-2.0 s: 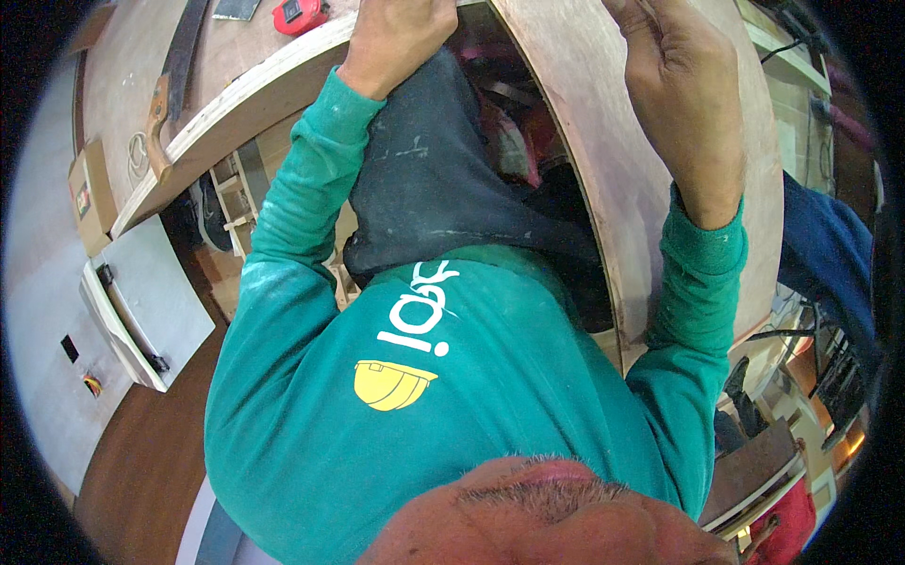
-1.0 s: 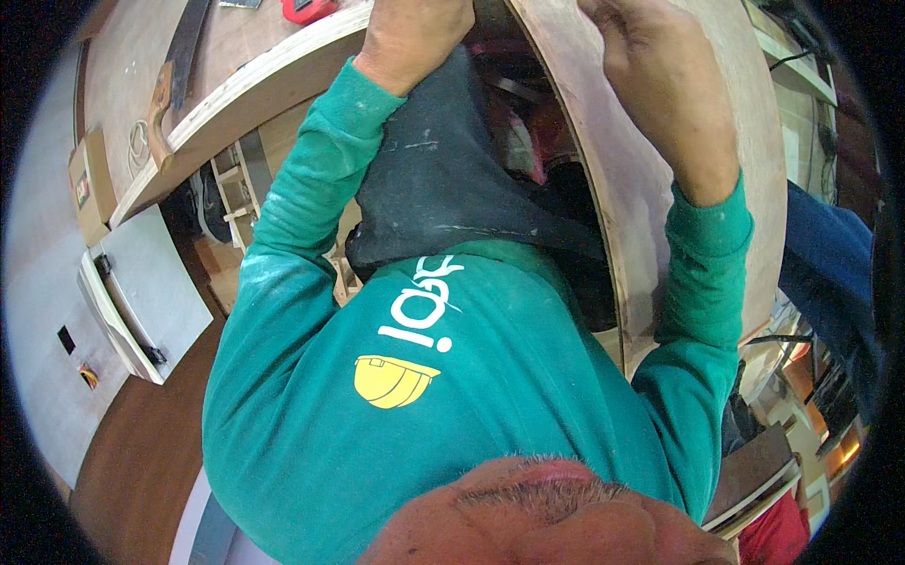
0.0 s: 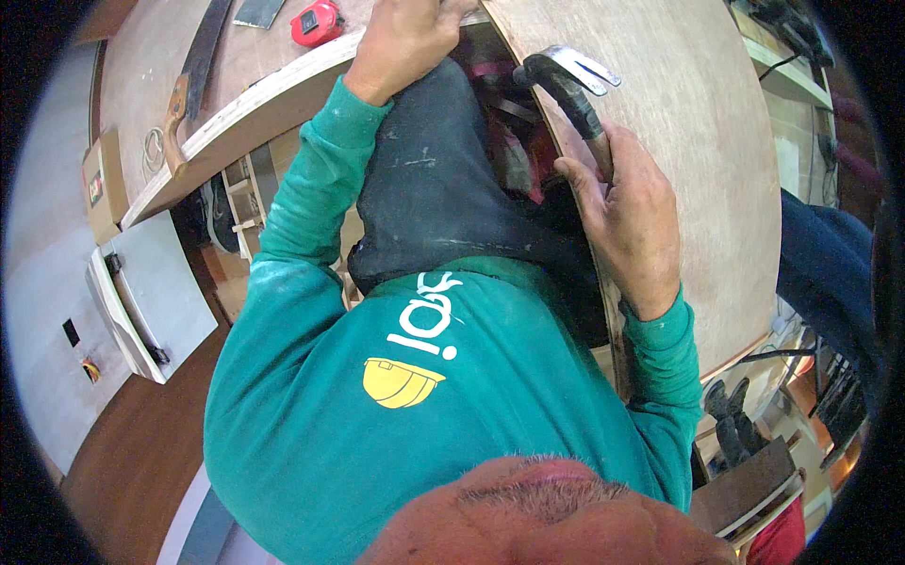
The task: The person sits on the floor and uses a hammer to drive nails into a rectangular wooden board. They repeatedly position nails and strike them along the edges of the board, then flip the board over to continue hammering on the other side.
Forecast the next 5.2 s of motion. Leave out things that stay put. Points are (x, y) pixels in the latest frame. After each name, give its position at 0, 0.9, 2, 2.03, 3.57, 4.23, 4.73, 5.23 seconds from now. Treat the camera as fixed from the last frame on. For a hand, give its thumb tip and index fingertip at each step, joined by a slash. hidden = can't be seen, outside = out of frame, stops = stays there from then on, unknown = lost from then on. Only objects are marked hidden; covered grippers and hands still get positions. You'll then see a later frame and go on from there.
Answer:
claw hammer with wooden handle: (600, 144) (605, 134) (611, 58) (609, 53) (555, 31) (570, 168) (622, 248) (626, 255)
right hand: (583, 160)/(600, 134) (593, 147)/(609, 144) (601, 79)/(610, 64) (602, 72)/(610, 55) (569, 30)/outside (565, 179)/(586, 154) (615, 256)/(635, 249) (617, 270)/(633, 259)

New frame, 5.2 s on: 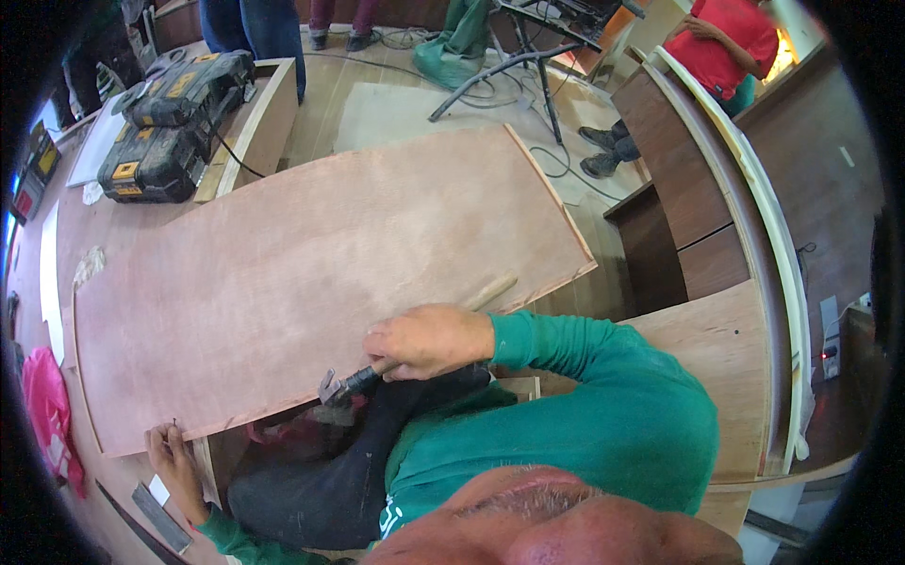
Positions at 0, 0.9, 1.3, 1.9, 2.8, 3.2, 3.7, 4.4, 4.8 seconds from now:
claw hammer with wooden handle: (382, 367) (276, 360) (273, 363) (276, 362) (273, 367) (270, 365) (273, 365) (263, 364) (263, 361)
small dark metal nail: (175, 422) (166, 408) (164, 408) hidden hidden hidden hidden (173, 491) (175, 500)
left hand: (171, 429)/(173, 437) (166, 417)/(166, 414) (165, 416)/(163, 414) outside unknown
right hand: (395, 376)/(386, 360) (284, 373)/(276, 352) (278, 380)/(270, 353) (274, 384)/(274, 355) (273, 387)/(270, 357) (274, 385)/(271, 355) (275, 383)/(272, 354) (267, 377)/(262, 353) (265, 375)/(262, 348)

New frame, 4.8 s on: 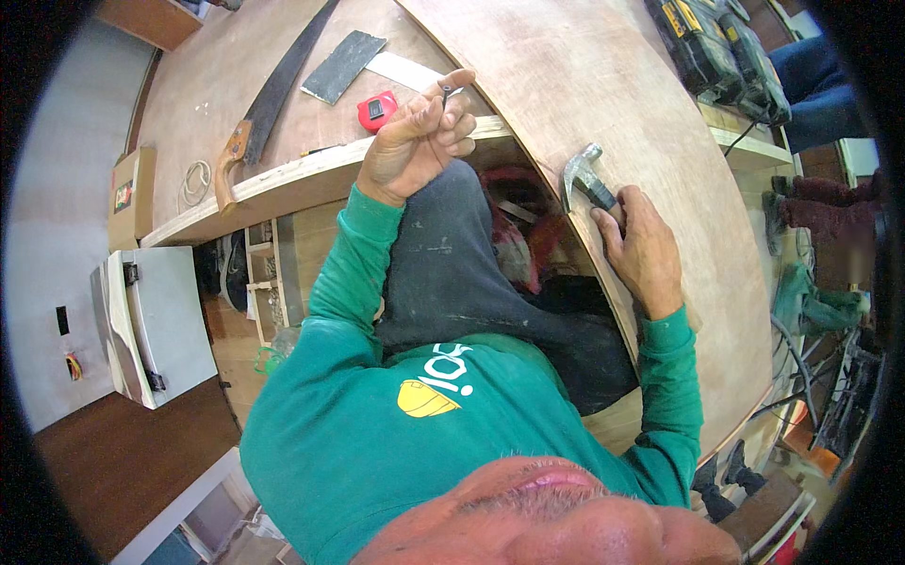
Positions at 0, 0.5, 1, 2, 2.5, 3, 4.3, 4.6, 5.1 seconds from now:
claw hammer with wooden handle: (615, 210) (610, 202) (596, 174) (596, 174) (612, 205) (627, 195) hidden (553, 138) (572, 136)
small dark metal nail: (445, 97) (460, 159) (509, 209) (459, 123) (499, 116) (506, 118) hidden hidden hidden
left hand: (429, 103)/(475, 77) (450, 158)/(538, 132) (492, 206)/(581, 193) (452, 131)/(457, 126) (491, 117)/(489, 109) (499, 114)/(497, 112) (503, 118)/(500, 115) (503, 118)/(498, 117) (491, 107)/(492, 104)
right hand: (603, 214)/(626, 209) (614, 198)/(625, 188) (584, 208)/(596, 189) (612, 236)/(617, 241) (610, 210)/(626, 190) (625, 201)/(633, 198) (575, 137)/(568, 98) (574, 143)/(561, 100) (588, 154)/(585, 110)

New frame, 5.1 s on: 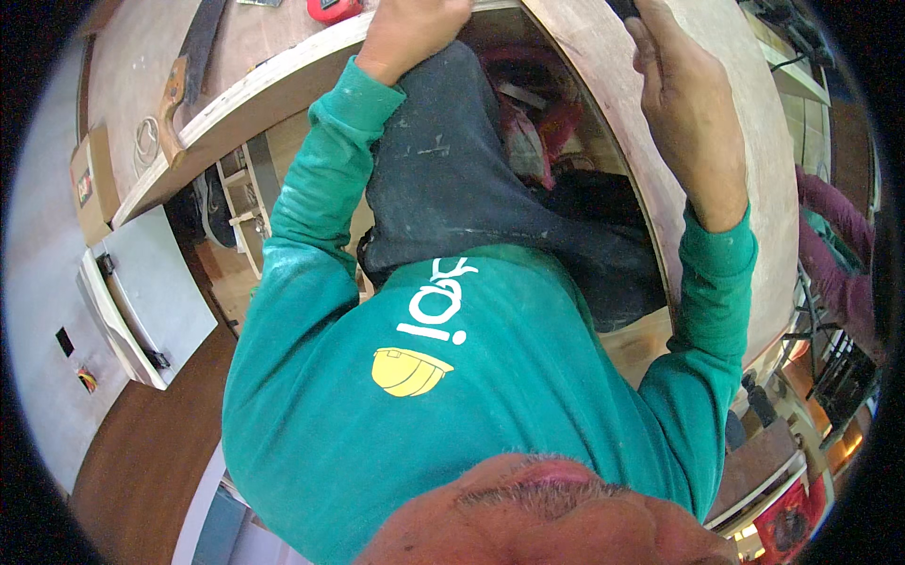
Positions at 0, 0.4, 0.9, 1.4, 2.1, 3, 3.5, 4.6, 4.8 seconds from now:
claw hammer with wooden handle: (628, 11) (636, 121) (667, 190) (682, 251) (659, 166) (639, 122) (587, 48) outside outside
rectangular plywood board: (738, 106) (738, 106) (678, 59) (664, 85) (697, 80) stops
small dark metal nail: hidden hidden hidden outside (422, 5) outside hidden hidden hidden
left hand: outside outside outside outside (413, 5)/outside outside outside outside outside
right hand: (641, 39)/outside (612, 128)/(640, 118) (641, 198)/(663, 198) (657, 257)/(674, 250) (655, 181)/(652, 148) (640, 135)/(635, 107) (586, 66)/(585, 22) outside outside

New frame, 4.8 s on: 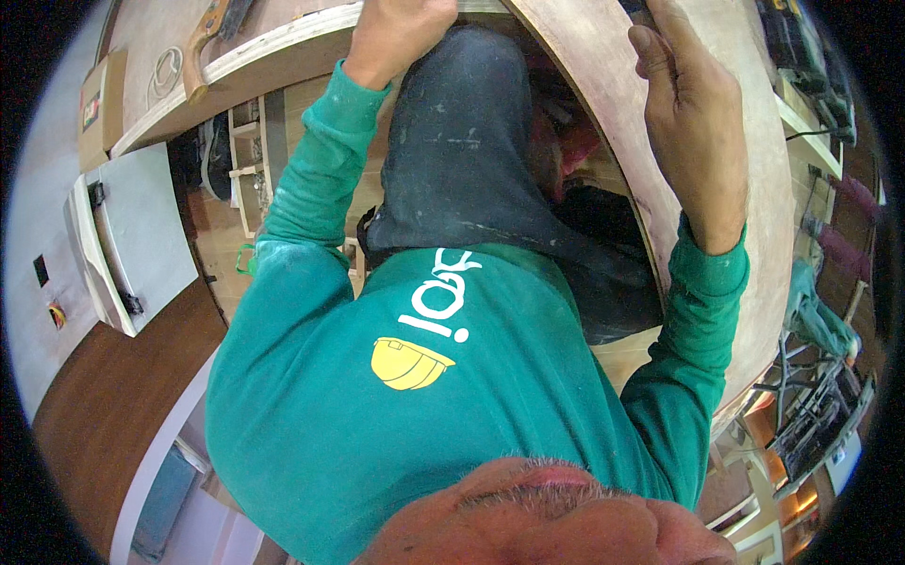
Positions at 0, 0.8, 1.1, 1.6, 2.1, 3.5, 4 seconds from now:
claw hammer with wooden handle: (641, 18) (625, 27) (621, 27) (609, 23) (576, 19) (607, 94) (643, 192)
rectangular plywood board: (752, 120) (752, 120) (752, 120) (752, 120) (752, 120) (752, 120) (682, 77)
right hand: (653, 35)/outside (636, 40)/outside (630, 39)/outside (618, 35)/outside (602, 41)/outside (589, 106)/(618, 79) (634, 194)/(653, 190)

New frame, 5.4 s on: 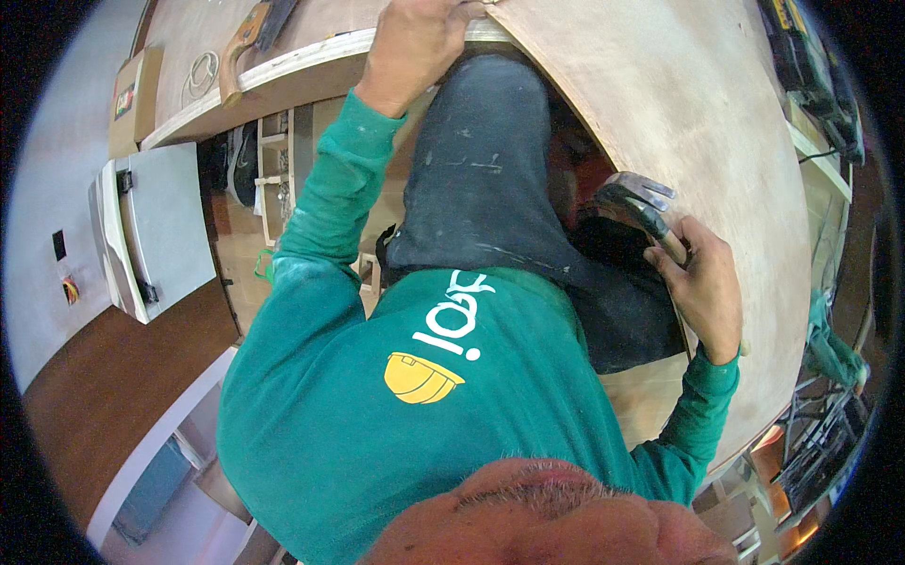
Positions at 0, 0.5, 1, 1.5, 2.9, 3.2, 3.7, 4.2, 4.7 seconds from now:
claw hammer with wooden handle: (670, 244) (670, 242) (670, 241) (669, 242) hidden hidden (625, 112) (629, 144) (626, 139)
rectangular plywood board: (700, 148) (700, 150) (703, 153) (703, 153) (703, 153) (703, 153) (703, 153) (721, 155) (725, 175)
left hand: outside (477, 7)/(477, 2) (481, 8)/(484, 2) (486, 10)/(490, 2) (486, 16)/(493, 9) (486, 17)/(491, 10) outside (491, 19)/(492, 11) (496, 30)/(496, 24)
right hand: (657, 253)/(679, 249) (655, 252)/(677, 247) (658, 253)/(677, 246) (658, 253)/(678, 246) (592, 50)/outside (598, 35)/outside (599, 127)/(624, 126) (608, 156)/(632, 165) (606, 149)/(629, 156)

